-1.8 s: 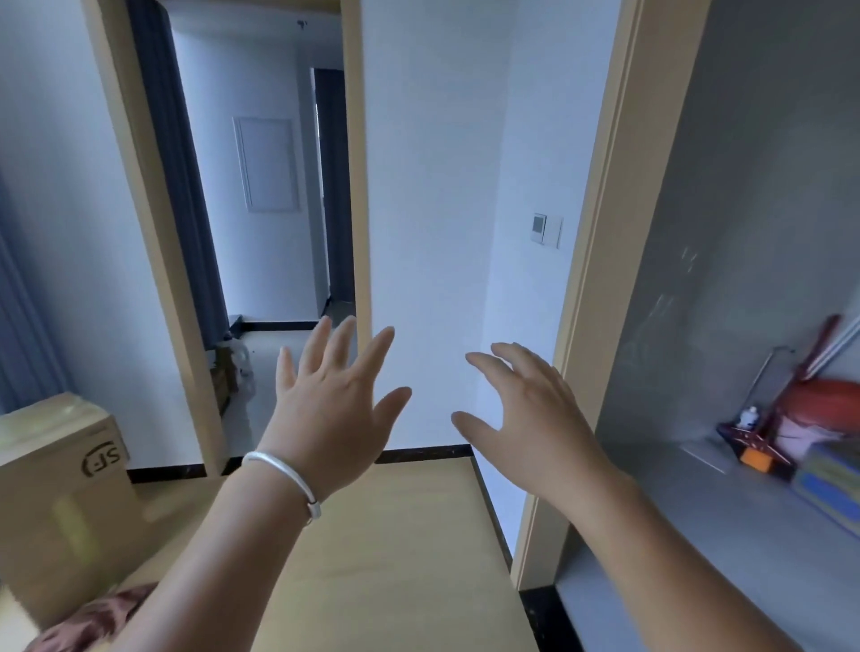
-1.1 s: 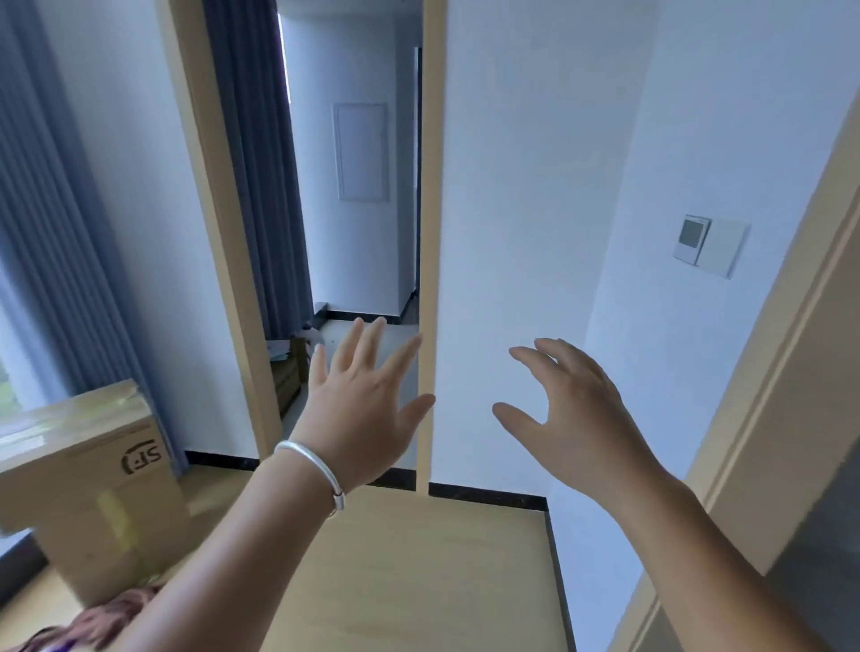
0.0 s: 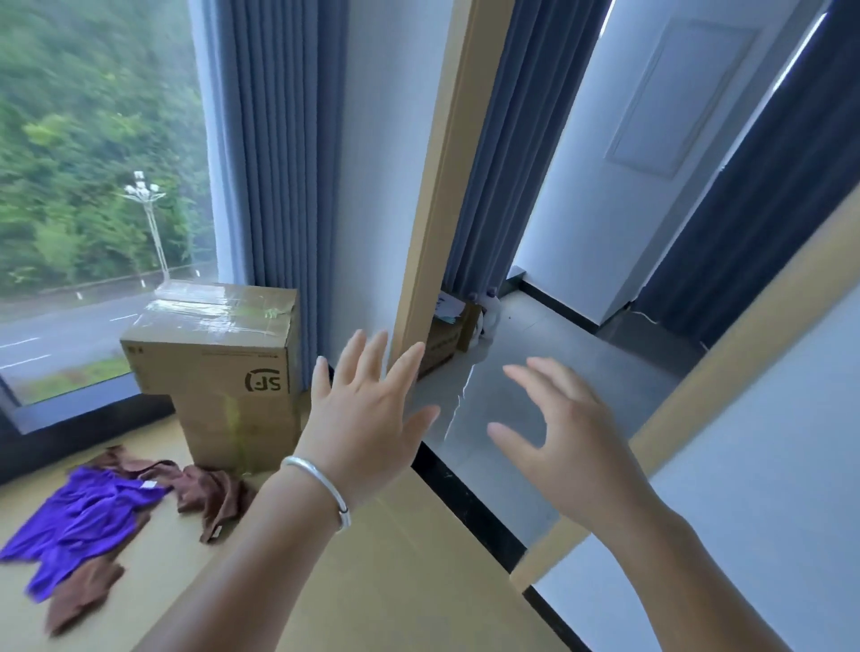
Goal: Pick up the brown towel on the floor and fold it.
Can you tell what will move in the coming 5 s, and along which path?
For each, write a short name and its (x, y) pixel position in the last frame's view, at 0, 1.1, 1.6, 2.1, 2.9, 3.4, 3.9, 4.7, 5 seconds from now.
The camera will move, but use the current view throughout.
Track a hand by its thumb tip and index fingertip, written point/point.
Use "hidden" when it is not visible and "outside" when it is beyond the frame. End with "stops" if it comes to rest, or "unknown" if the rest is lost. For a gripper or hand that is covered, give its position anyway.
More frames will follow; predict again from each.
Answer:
brown towel: (215, 495) (215, 495) (215, 495) (215, 495) (215, 495) (215, 508) (218, 527) (157, 540) (109, 552)
left hand: (434, 397)/(418, 333) (203, 369)/(150, 352) (110, 429)/(63, 424) (143, 469)/(117, 463) (180, 488)/(168, 491) (179, 488)/(181, 487) (162, 518)/(163, 517) (116, 536)/(114, 538) (66, 574)/(64, 578)
right hand: (493, 421)/(504, 366) (263, 346)/(238, 318) (200, 391)/(172, 370) (201, 440)/(179, 426) (204, 486)/(193, 479) (213, 496)/(196, 488) (189, 523)/(174, 529) (146, 518)/(145, 514) (118, 522)/(112, 520)

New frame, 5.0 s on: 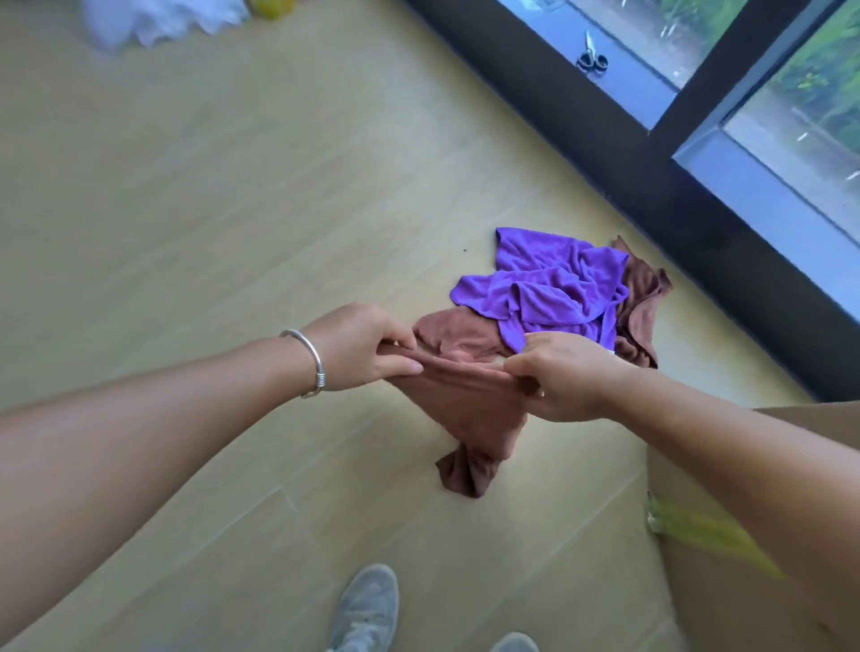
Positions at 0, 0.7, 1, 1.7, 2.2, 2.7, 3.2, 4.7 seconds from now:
brown towel: (470, 406) (80, 329) outside (143, 392) (202, 377) (223, 380) (135, 392) hidden
left hand: (419, 366)/(414, 366) outside outside outside (345, 458)/(335, 445) (347, 483)/(346, 470) (173, 496)/(192, 475) unknown
right hand: (528, 399)/(530, 390) (399, 332)/(386, 322) (337, 267)/(333, 268) (252, 509)/(220, 493) (375, 397)/(350, 389) (372, 355)/(364, 356) (300, 325)/(289, 322) unknown

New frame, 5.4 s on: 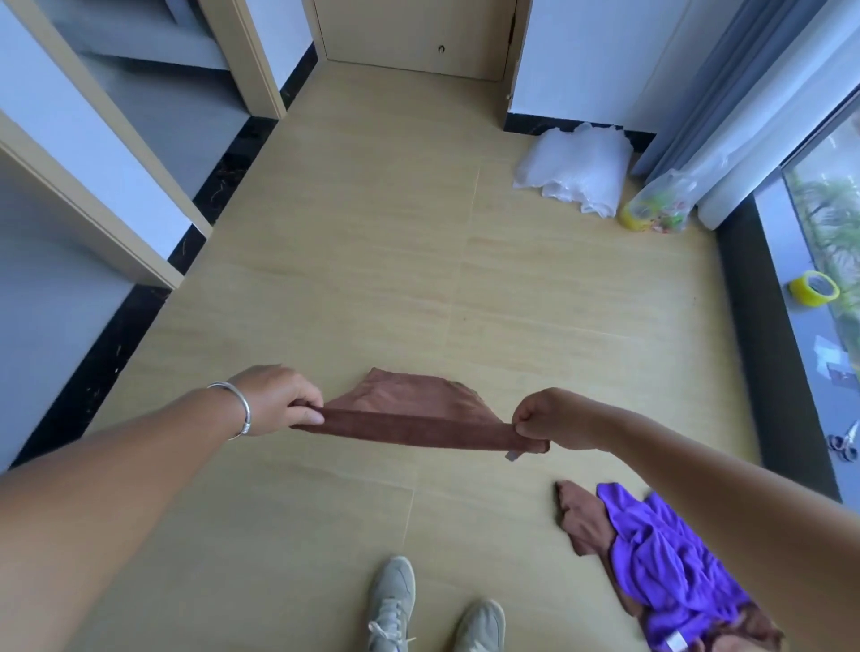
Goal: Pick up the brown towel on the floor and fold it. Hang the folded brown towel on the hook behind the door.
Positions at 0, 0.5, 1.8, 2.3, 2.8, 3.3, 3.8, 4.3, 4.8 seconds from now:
brown towel: (417, 417) (400, 467) (416, 437) (417, 434) (409, 424) (369, 338) hidden hidden outside
left hand: (320, 418)/(307, 422) (334, 464)/(332, 467) (388, 449)/(394, 436) (369, 478)/(374, 473) (362, 439)/(359, 441) (268, 292)/(259, 296) unknown
right hand: (531, 429)/(534, 446) (471, 479)/(465, 483) (447, 444)/(444, 432) (445, 496)/(437, 489) (462, 452)/(466, 450) (526, 291)/(511, 296) unknown

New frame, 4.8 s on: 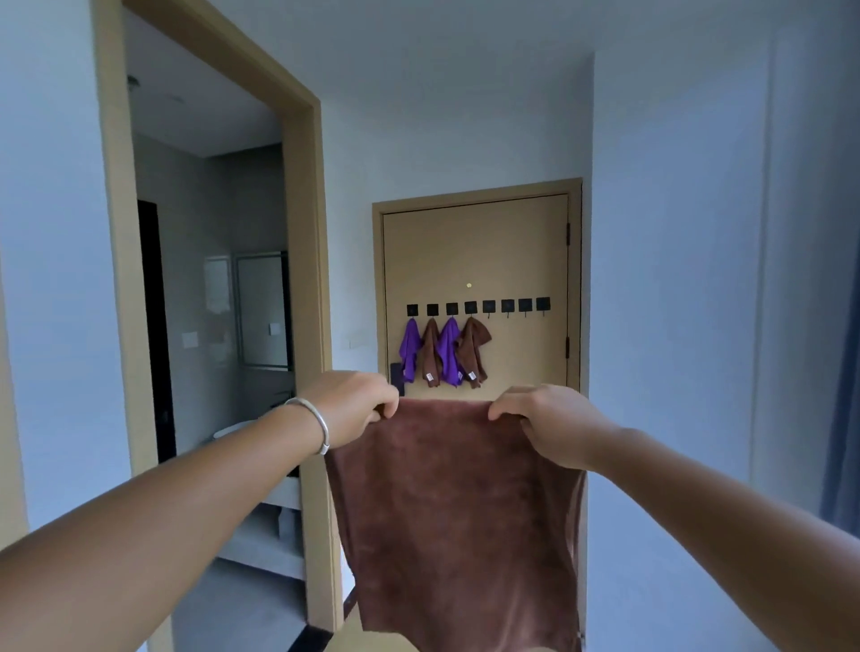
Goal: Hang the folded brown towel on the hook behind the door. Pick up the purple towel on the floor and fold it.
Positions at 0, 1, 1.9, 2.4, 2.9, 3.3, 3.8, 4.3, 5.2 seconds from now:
brown towel: (457, 524) (457, 387) (476, 357) (486, 346) (483, 336) (487, 336) (488, 341) (486, 340) (483, 331)
left hand: (378, 409)/(389, 416) (436, 347)/(452, 348) (464, 327)/(473, 326) (473, 321)/(482, 321) (472, 312)/(484, 311) (475, 318)/(485, 315) (482, 332)/(488, 327) (478, 336)/(485, 328) (507, 326)/(511, 317)
right hand: (527, 413)/(485, 415) (490, 346)/(473, 347) (500, 324)/(488, 325) (503, 319)/(495, 320) (500, 309)/(492, 309) (497, 316)/(495, 314) (492, 326)/(490, 323) (492, 333)/(489, 325) (513, 336)/(517, 327)

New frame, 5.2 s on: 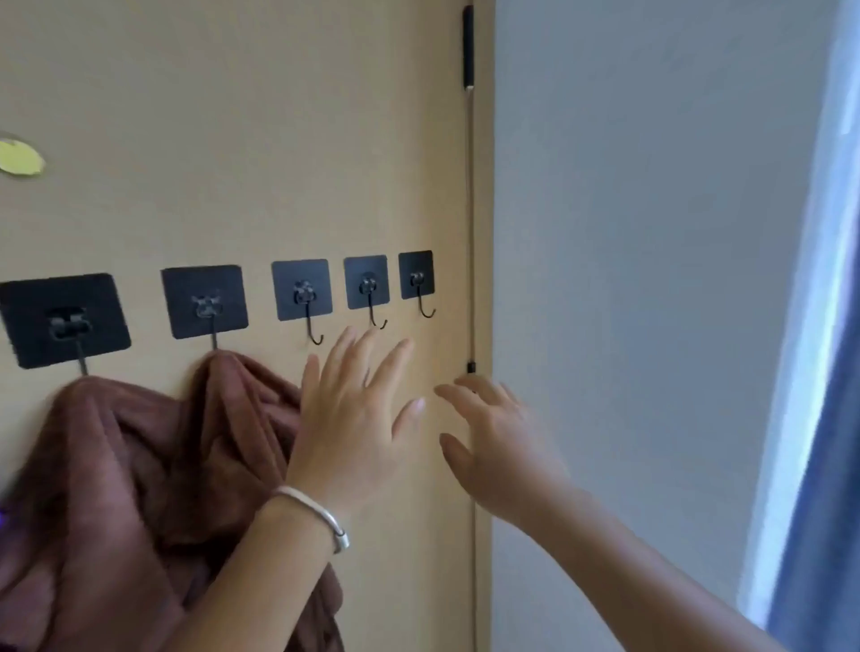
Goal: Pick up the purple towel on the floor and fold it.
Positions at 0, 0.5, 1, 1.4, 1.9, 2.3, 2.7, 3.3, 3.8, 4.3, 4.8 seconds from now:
left hand: (415, 392)/(401, 337) outside/(809, 370) unknown
right hand: (438, 429)/(432, 378) outside unknown

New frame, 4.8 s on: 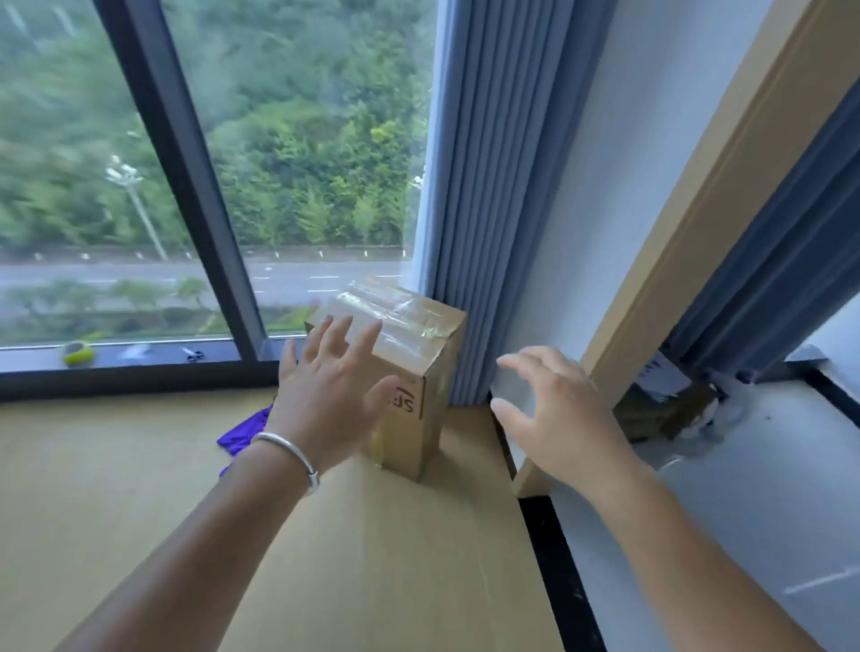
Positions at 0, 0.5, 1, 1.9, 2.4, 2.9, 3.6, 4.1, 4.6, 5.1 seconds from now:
purple towel: (245, 433) (245, 433) (245, 433) (245, 433) (245, 433) (259, 440) (243, 422) (230, 414) (219, 397) (174, 361)
left hand: (393, 372)/(375, 315) (238, 367)/(208, 334) (152, 348)/(127, 333) (188, 379)/(176, 374) (240, 438)/(236, 433) (261, 460)/(267, 457) (229, 426)/(229, 426) (204, 403)/(202, 406) (180, 410)/(179, 413) (93, 400)/(98, 402)
right hand: (497, 397)/(498, 357) (330, 362)/(323, 337) (240, 339)/(232, 327) (231, 357)/(226, 353) (275, 418)/(272, 415) (268, 420)/(266, 412) (230, 427)/(228, 425) (230, 397)/(227, 400) (203, 365)/(197, 370) (162, 314)/(155, 318)

